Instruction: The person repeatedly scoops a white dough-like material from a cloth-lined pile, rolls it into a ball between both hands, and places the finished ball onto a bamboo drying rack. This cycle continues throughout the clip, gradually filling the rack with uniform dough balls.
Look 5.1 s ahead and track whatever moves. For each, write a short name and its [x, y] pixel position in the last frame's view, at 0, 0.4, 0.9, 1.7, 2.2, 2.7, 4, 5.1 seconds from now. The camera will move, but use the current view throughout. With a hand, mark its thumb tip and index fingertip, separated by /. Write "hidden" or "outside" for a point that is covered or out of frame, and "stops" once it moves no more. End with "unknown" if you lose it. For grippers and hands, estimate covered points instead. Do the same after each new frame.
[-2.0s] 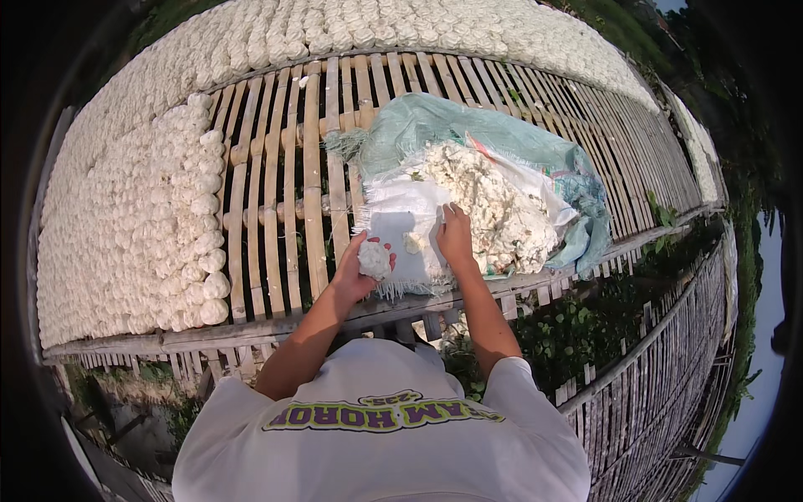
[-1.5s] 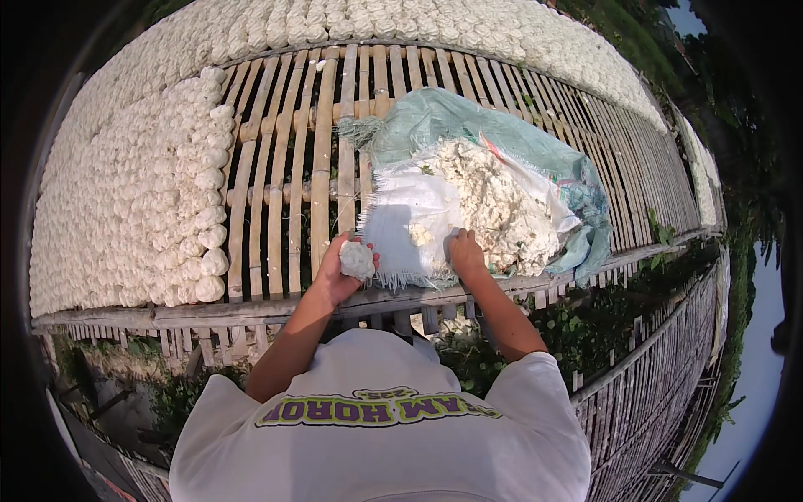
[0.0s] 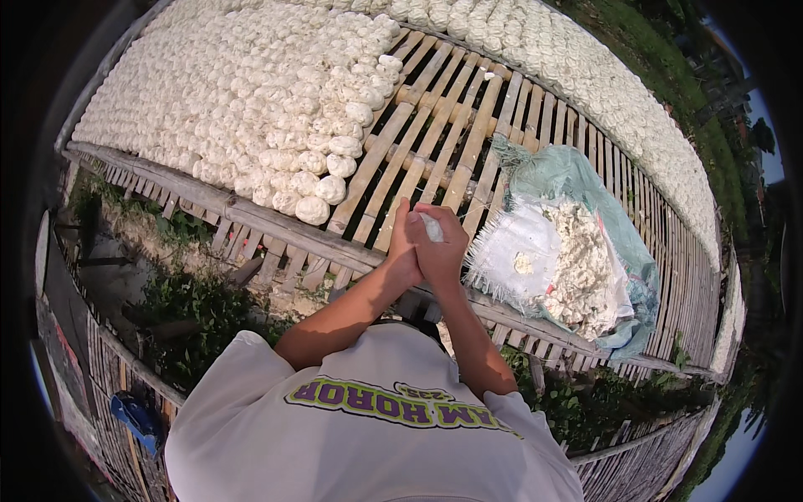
white dough ball: [429, 228] [390, 234] [384, 232] [384, 231] [391, 234] [390, 226] [385, 230] [381, 209]
left hand: [404, 198]/[447, 210] [366, 199]/[408, 209] [385, 192]/[418, 205] [363, 182]/[409, 199] [380, 192]/[426, 213] [374, 182]/[414, 196] [381, 175]/[426, 201] [396, 179]/[407, 201]
right hand: [412, 221]/[421, 208] [367, 230]/[376, 213] [372, 211]/[377, 202] [362, 227]/[369, 210] [369, 231]/[374, 213] [372, 225]/[388, 201] [361, 229]/[377, 209] [397, 232]/[415, 206]

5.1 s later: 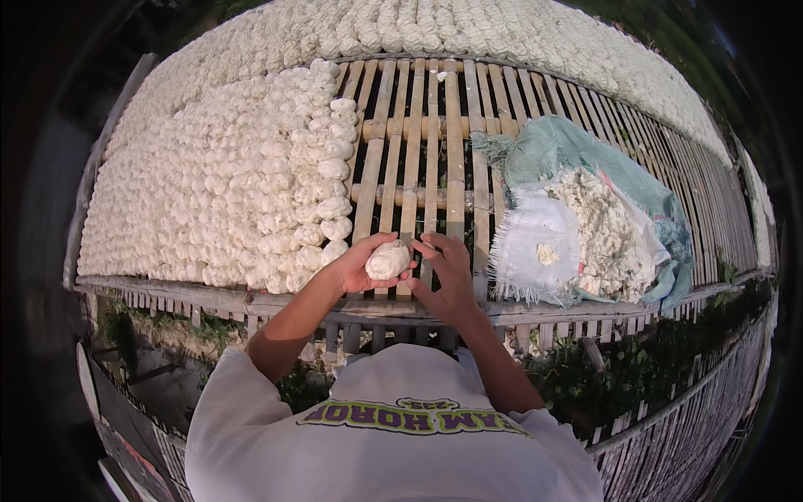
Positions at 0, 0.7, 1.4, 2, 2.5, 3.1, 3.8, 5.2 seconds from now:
white dough ball: [388, 260] [344, 93] hidden hidden hidden hidden hidden hidden
left hand: [391, 227]/[409, 242] [351, 102]/[348, 92] [338, 102]/[343, 86] [401, 274]/[409, 258] [398, 285]/[398, 274] [400, 281]/[399, 272] [400, 279]/[398, 274] [394, 279]/[394, 275]
right hand: [410, 279]/[417, 249] [472, 304]/[477, 300] [463, 303]/[468, 302] [533, 269]/[534, 254] [611, 255]/[624, 245] [616, 252]/[628, 245] [592, 257]/[598, 246] [630, 262]/[631, 260]

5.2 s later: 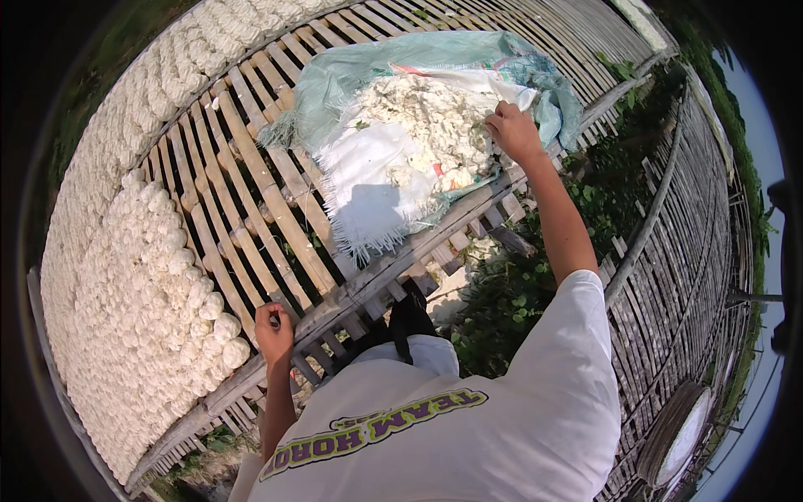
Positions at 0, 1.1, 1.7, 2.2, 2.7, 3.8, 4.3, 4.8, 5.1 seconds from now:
white dough ball: hidden hidden hidden hidden hidden [397, 173] [311, 253] [285, 290] [286, 308]
left hand: [280, 311]/[279, 307] [281, 311]/[280, 308] [282, 310]/[280, 307] [283, 311]/[281, 310] [283, 309]/[281, 309] [286, 308]/[283, 308] [285, 244]/[314, 230] [268, 269]/[294, 259] [264, 294]/[281, 286]
right hand: [491, 127]/[490, 124] [513, 178]/[514, 172] [547, 193]/[550, 187] [474, 162]/[463, 143] [438, 153]/[439, 133] [391, 181]/[392, 164] [303, 278]/[296, 237] [270, 301]/[263, 277] [392, 191]/[391, 178]

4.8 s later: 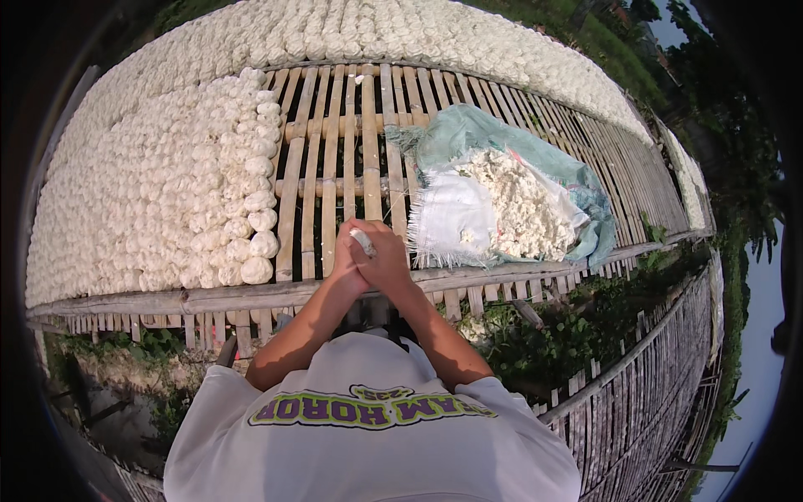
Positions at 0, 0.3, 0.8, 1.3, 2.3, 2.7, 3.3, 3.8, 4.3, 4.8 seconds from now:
white dough ball: [363, 242] [337, 262] [320, 264] [356, 242] [342, 239] [337, 241] [349, 246] [341, 253] [341, 258] [347, 246]
left hand: [356, 218]/[383, 225] [327, 239]/[345, 242] [309, 243]/[326, 245] [339, 217]/[369, 222] [316, 206]/[366, 208] [316, 210]/[360, 211] [313, 209]/[358, 214] [310, 210]/[355, 211] [319, 210]/[363, 220] [302, 208]/[351, 209]
right hand: [352, 239]/[355, 220] [457, 232]/[461, 224] [486, 239]/[486, 233] [375, 242]/[375, 218] [331, 230]/[338, 210] [318, 245]/[320, 219] [322, 241]/[325, 228] [323, 252]/[325, 235] [324, 257]/[322, 238] [323, 252]/[322, 230]

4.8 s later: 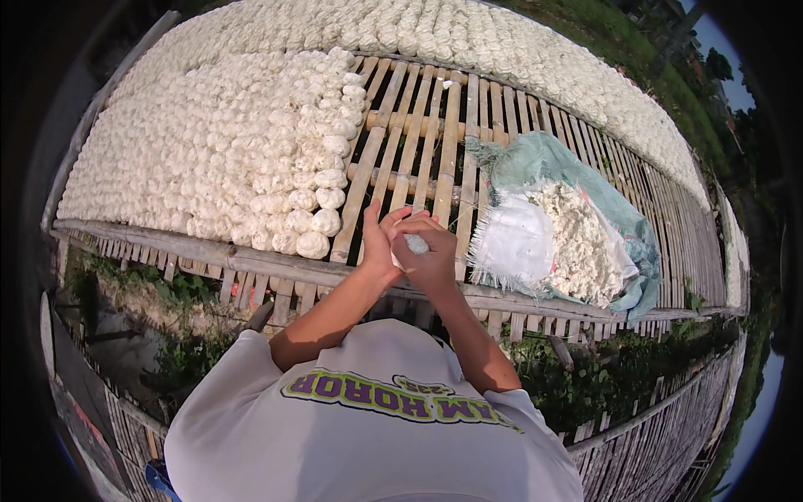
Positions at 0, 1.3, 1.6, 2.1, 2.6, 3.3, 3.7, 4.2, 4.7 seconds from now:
white dough ball: [414, 245] [402, 253] [403, 247] [395, 242] [410, 242] [404, 243] [406, 249] [404, 239] [394, 245]
left hand: [378, 197]/[425, 210] [396, 196]/[438, 217] [384, 196]/[427, 213] [385, 204]/[423, 215] [390, 210]/[434, 218] [393, 203]/[431, 218] [388, 207]/[422, 221] [375, 203]/[413, 213] [387, 199]/[421, 217]
right hand: [390, 244]/[395, 223] [388, 246]/[398, 229] [392, 242]/[408, 221] [396, 254]/[410, 224] [379, 255]/[392, 224] [384, 251]/[397, 220] [384, 251]/[395, 222] [376, 244]/[395, 217] [372, 244]/[385, 220]

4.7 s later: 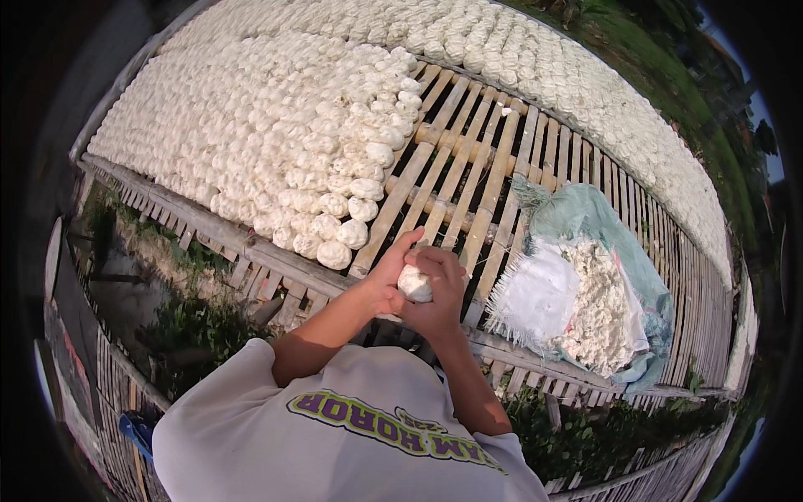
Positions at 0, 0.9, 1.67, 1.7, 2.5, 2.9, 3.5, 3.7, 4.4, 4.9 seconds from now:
white dough ball: [417, 282] [401, 117] [407, 86] [406, 87] hidden hidden hidden hidden hidden hidden
left hand: [421, 231]/[451, 258] [417, 118]/[414, 122] [417, 91]/[414, 88] [417, 91]/[414, 87] [399, 284]/[408, 275] [393, 286]/[397, 279] [394, 281]/[396, 274] stops
right hand: [395, 279]/[414, 258] [463, 325]/[467, 321] [450, 342]/[454, 338] [451, 342]/[455, 338] [595, 292]/[623, 277] [596, 291]/[616, 280] [620, 283]/[628, 286] [578, 290]/[597, 286] [566, 294]/[582, 288] [591, 290]/[600, 294]

